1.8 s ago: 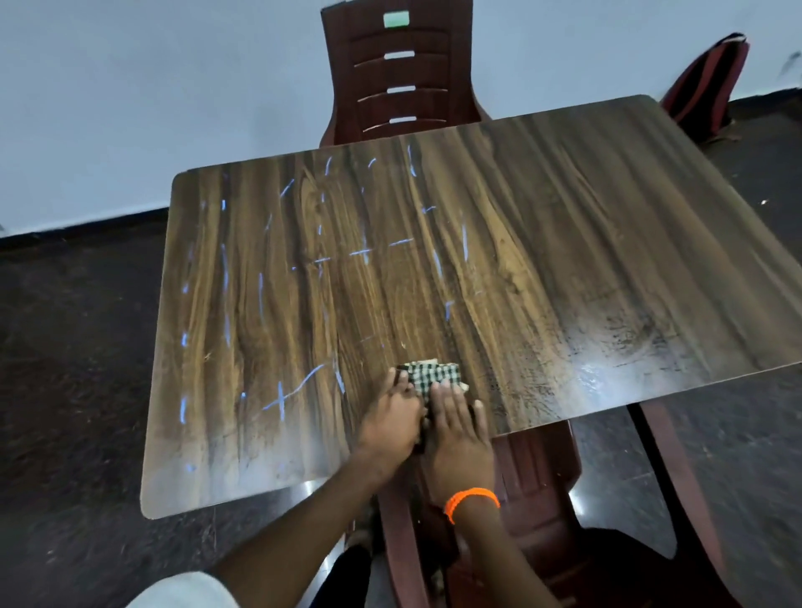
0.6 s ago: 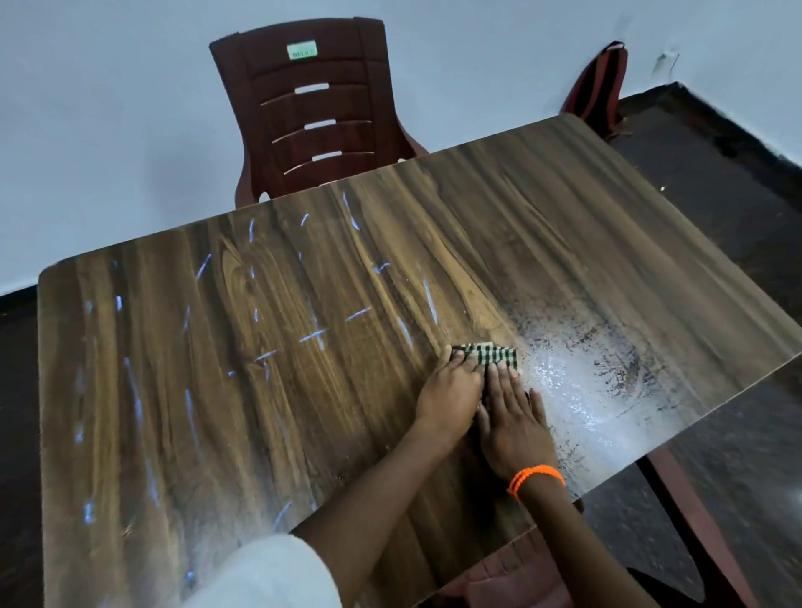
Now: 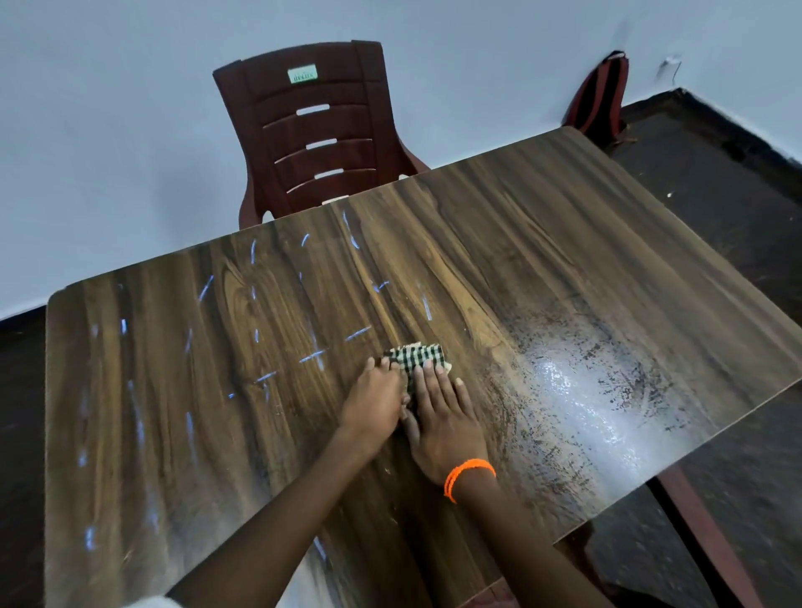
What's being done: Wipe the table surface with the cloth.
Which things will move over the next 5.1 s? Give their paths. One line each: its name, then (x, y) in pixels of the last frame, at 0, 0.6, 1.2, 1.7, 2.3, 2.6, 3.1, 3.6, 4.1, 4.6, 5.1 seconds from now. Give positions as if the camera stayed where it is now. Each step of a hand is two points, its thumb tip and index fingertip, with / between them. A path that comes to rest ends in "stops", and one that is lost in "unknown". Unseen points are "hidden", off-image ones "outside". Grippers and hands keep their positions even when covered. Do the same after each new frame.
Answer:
green and white checkered cloth: (417, 366) (443, 308) (412, 342) (398, 268) (409, 285) (385, 240) (349, 285) (376, 229) (324, 237) (393, 207) (347, 196)
left hand: (404, 387)/(398, 370) (428, 317)/(434, 302) (397, 361)/(412, 333) (382, 276)/(383, 272) (396, 299)/(406, 280) (370, 243)/(371, 245) (334, 304)/(337, 289) (363, 231)/(365, 233) (312, 253)/(314, 238) (381, 213)/(383, 209) (332, 204)/(334, 207)
right hand: (409, 412)/(424, 371) (435, 340)/(451, 308) (407, 384)/(422, 348) (393, 299)/(408, 271) (404, 318)/(418, 289) (381, 266)/(394, 239) (347, 318)/(355, 285) (374, 253)/(387, 228) (320, 264)/(330, 235) (387, 228)/(403, 205) (342, 216)/(355, 193)

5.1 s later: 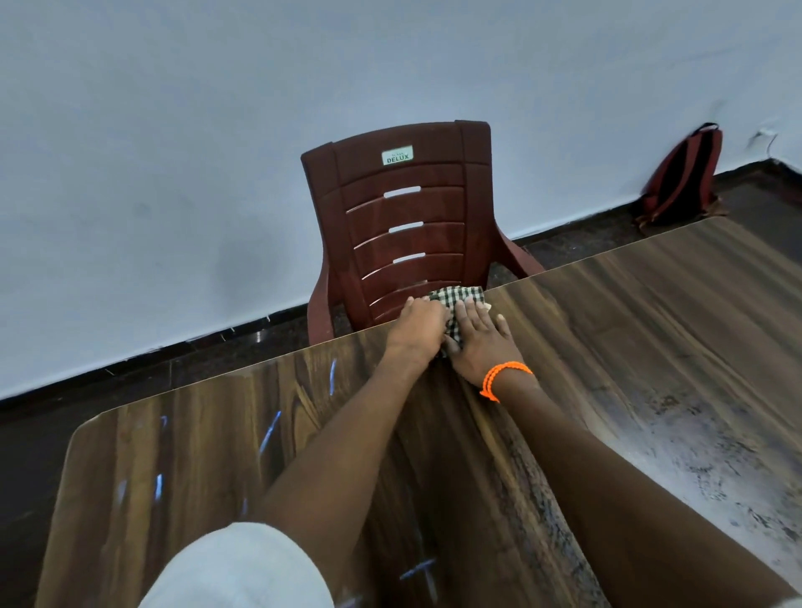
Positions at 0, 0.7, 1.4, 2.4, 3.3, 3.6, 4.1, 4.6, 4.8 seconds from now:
green and white checkered cloth: (455, 307) (342, 385) (321, 385) (335, 472) (353, 531) outside outside outside outside
left hand: (438, 319)/(438, 321) (325, 411)/(329, 393) (303, 408)/(307, 403) (323, 505)/(323, 481) (339, 572)/(338, 540) outside outside outside outside
right hand: (448, 333)/(461, 300) (345, 422)/(353, 376) (325, 421)/(333, 374) (339, 529)/(346, 463) (361, 593)/(368, 516) outside outside outside outside

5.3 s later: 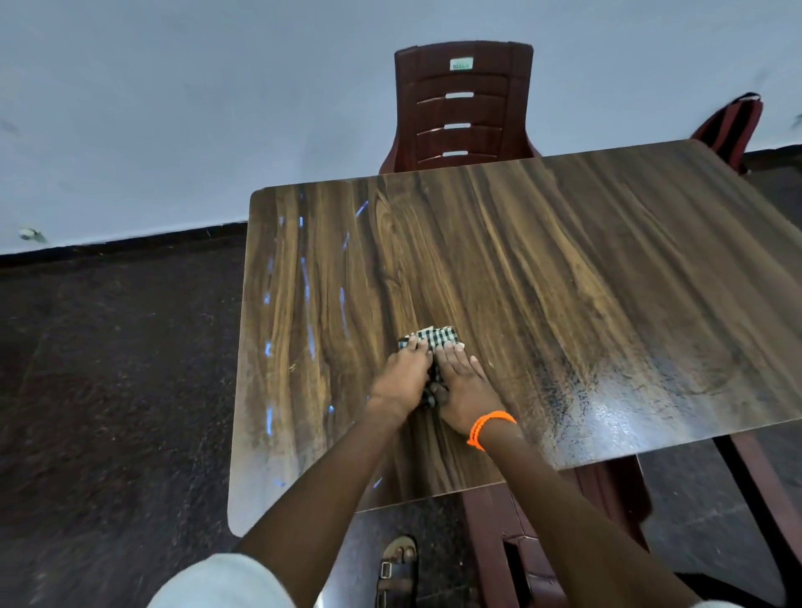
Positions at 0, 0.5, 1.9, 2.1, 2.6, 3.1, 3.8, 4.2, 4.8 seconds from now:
green and white checkered cloth: (431, 351) (447, 418) (351, 410) (336, 443) (372, 402) (324, 433) (335, 334) (352, 368) (330, 301)
left hand: (427, 358)/(427, 346) (438, 441)/(454, 408) (340, 430)/(348, 399) (323, 469)/(339, 430) (359, 426)/(367, 394) (314, 461)/(328, 427) (326, 350)/(335, 332) (337, 389)/(356, 360) (325, 315)/(334, 299)
right hand: (438, 383)/(442, 346) (460, 463)/(460, 425) (368, 451)/(361, 405) (353, 490)/(349, 446) (387, 440)/(389, 403) (331, 485)/(334, 443) (343, 373)/(345, 337) (363, 410)/(364, 377) (337, 331)/(340, 300)

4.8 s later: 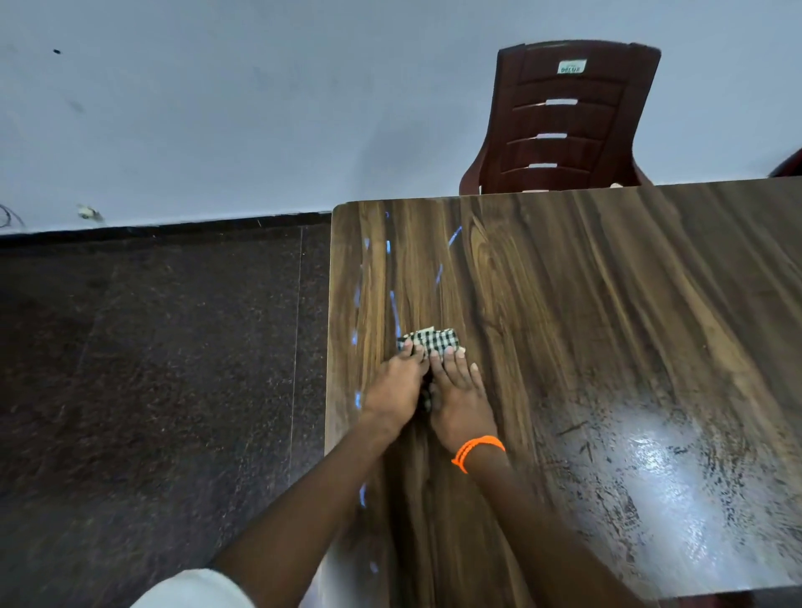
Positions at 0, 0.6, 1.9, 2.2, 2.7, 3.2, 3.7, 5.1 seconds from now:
green and white checkered cloth: (429, 351) (491, 345) (442, 266) (423, 300) (480, 252) (443, 271) (496, 228) (437, 211)
left hand: (423, 368)/(431, 347) (480, 363)/(484, 340) (433, 275)/(436, 271) (411, 316)/(427, 296) (466, 259)/(471, 248) (434, 280)/(445, 264) (491, 234)/(489, 230) (426, 216)/(429, 220)
right hand: (436, 388)/(439, 351) (498, 379)/(502, 352) (449, 293)/(453, 267) (431, 337)/(435, 308) (483, 275)/(492, 252) (450, 299)/(454, 272) (506, 250)/(510, 226) (445, 228)/(449, 209)

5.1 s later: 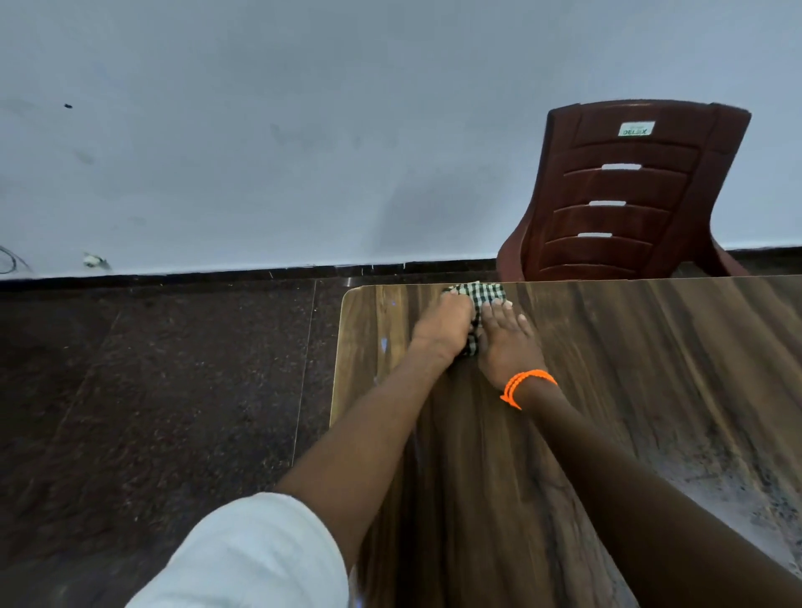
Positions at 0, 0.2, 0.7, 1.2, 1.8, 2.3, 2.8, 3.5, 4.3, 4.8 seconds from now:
green and white checkered cloth: (475, 307) (417, 294) (352, 325) (403, 340) (345, 384) (408, 393) (346, 428) (399, 440) (432, 544) (327, 602)
left hand: (461, 316)/(466, 319) (406, 305)/(407, 310) (338, 349)/(341, 352) (388, 348)/(392, 348) (330, 409)/(333, 404) (389, 408)/(394, 400) (334, 460)/(343, 434) (382, 460)/(386, 436) (413, 577)/(418, 530) outside/(329, 596)
right hand: (485, 329)/(489, 301) (428, 311)/(431, 286) (365, 347)/(365, 316) (416, 367)/(421, 336) (358, 415)/(359, 377) (422, 427)/(425, 389) (361, 470)/(363, 426) (415, 477)/(420, 432) (452, 594)/(455, 535) outside/(337, 604)

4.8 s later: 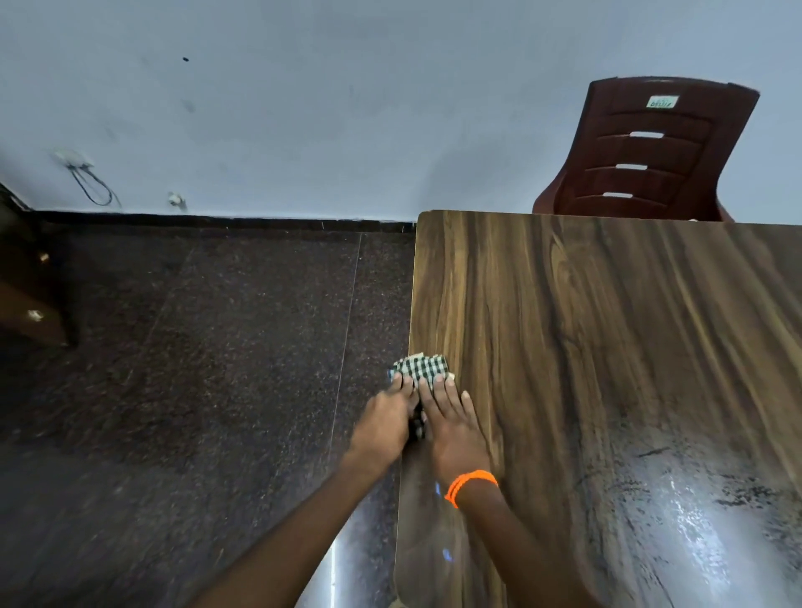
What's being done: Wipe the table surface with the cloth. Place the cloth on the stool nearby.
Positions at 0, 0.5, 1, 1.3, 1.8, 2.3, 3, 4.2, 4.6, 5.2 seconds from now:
green and white checkered cloth: (419, 380) (475, 398) (430, 424) (452, 482) (452, 429) (430, 525) (415, 512) (642, 583) outside outside
left hand: (409, 405)/(420, 378) (462, 418)/(472, 393) (416, 456)/(436, 423) (438, 516)/(460, 478) (441, 452)/(452, 426) (411, 577)/(437, 533) (400, 561)/(421, 522) (620, 597)/(625, 571) outside outside
right hand: (431, 422)/(425, 382) (488, 437)/(486, 401) (443, 474)/(438, 428) (470, 546)/(466, 492) (462, 469)/(464, 429) outside/(446, 539) (423, 584)/(426, 520) outside/(656, 584) outside outside

